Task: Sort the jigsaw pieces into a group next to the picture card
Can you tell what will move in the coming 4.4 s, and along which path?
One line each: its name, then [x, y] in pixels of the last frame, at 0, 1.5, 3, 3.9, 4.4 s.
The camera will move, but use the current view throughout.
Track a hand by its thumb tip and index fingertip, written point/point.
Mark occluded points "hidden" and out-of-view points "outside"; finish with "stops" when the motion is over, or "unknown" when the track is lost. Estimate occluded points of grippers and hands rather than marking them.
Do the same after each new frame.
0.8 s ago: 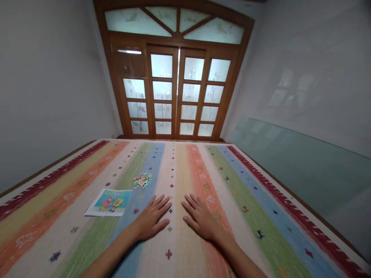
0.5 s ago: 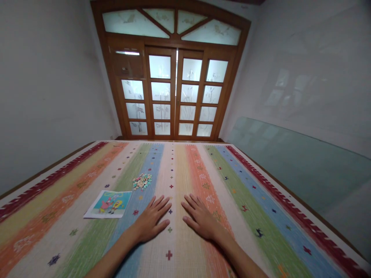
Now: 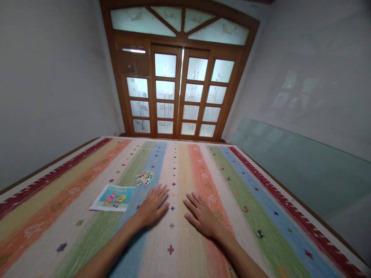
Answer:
pile of jigsaw pieces: [145, 178] [151, 175] [183, 214] [176, 215] [177, 216]
left hand: [167, 204]/[169, 191] [157, 177]/[155, 171] [180, 199]/[186, 198] [170, 202]/[176, 200] [175, 207]/[180, 205]
right hand: [186, 216]/[183, 202] [186, 216]/[183, 202] [198, 198]/[192, 201] [185, 209]/[181, 204] [184, 215]/[178, 209]

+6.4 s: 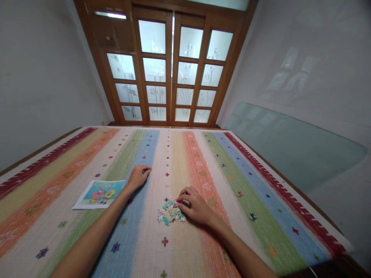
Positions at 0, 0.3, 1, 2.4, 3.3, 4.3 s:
light teal jigsaw piece: hidden hidden hidden hidden [164, 187] [144, 174]
left hand: [152, 169]/[150, 166] [154, 174]/[156, 174] [170, 203]/[173, 203] [164, 201]/[165, 201] [162, 189]/[162, 190] [139, 180]/[145, 176]

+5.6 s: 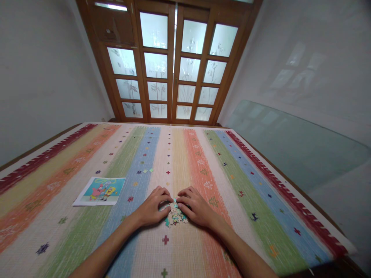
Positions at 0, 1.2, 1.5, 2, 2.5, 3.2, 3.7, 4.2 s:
left hand: [170, 208]/[174, 206] [140, 175]/[141, 176] [138, 178]/[139, 179] [141, 177]/[141, 176] [139, 177]/[141, 175] [167, 210]/[172, 209] [169, 204]/[170, 207] [169, 200]/[171, 204]

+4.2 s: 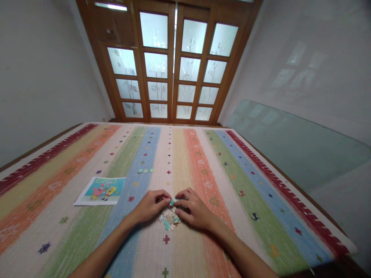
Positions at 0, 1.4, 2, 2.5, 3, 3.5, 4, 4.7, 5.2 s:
teal jigsaw piece: [173, 203] [175, 204] [178, 203] [178, 202] [177, 202] [177, 201] [131, 172] [128, 175] [132, 175]
left hand: [170, 200]/[171, 203] [174, 201]/[172, 205] [177, 203]/[175, 204] [144, 178]/[144, 177] [138, 176]/[139, 177] [175, 202]/[176, 202] [129, 171]/[131, 171] [125, 176]/[129, 175] [130, 178]/[135, 176]
right hand: [176, 211]/[173, 208] [178, 204]/[178, 208] [179, 201]/[180, 207] stops

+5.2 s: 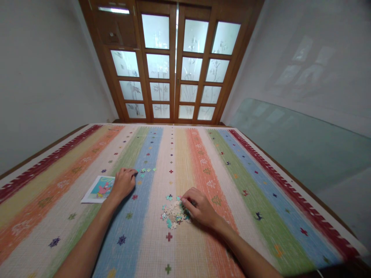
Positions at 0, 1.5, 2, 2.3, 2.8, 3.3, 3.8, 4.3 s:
teal jigsaw piece: hidden [149, 181] [137, 176] [139, 175] stops
small jigsaw piece: hidden hidden hidden hidden hidden [169, 201] [148, 177] [148, 176]
left hand: [133, 177]/[139, 175] [147, 181]/[148, 183] [135, 178]/[138, 178] [135, 176]/[137, 177] [169, 208]/[175, 202] [168, 201]/[168, 202] [146, 180]/[149, 182] [146, 180]/[150, 180]

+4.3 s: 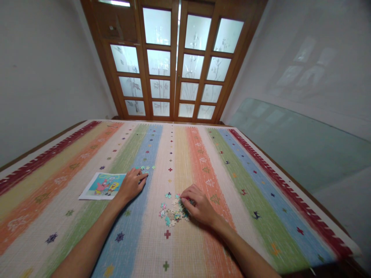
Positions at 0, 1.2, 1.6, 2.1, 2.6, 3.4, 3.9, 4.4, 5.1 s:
turquoise jigsaw piece: hidden [174, 199] [156, 179] [153, 174] stops
left hand: [145, 178]/[149, 178] [173, 200]/[174, 202] [154, 180]/[157, 182] [151, 180]/[155, 179] [155, 183]/[159, 178] [159, 208]/[161, 206] [160, 213]/[165, 211] [169, 230]/[162, 217] [164, 217]/[162, 219]
right hand: [183, 199]/[181, 203] [183, 198]/[181, 202] [183, 199]/[181, 203] [183, 199]/[181, 203] [184, 199]/[181, 203] [180, 210]/[177, 209] [181, 208]/[179, 210] [177, 220]/[171, 219] [181, 218]/[176, 216]

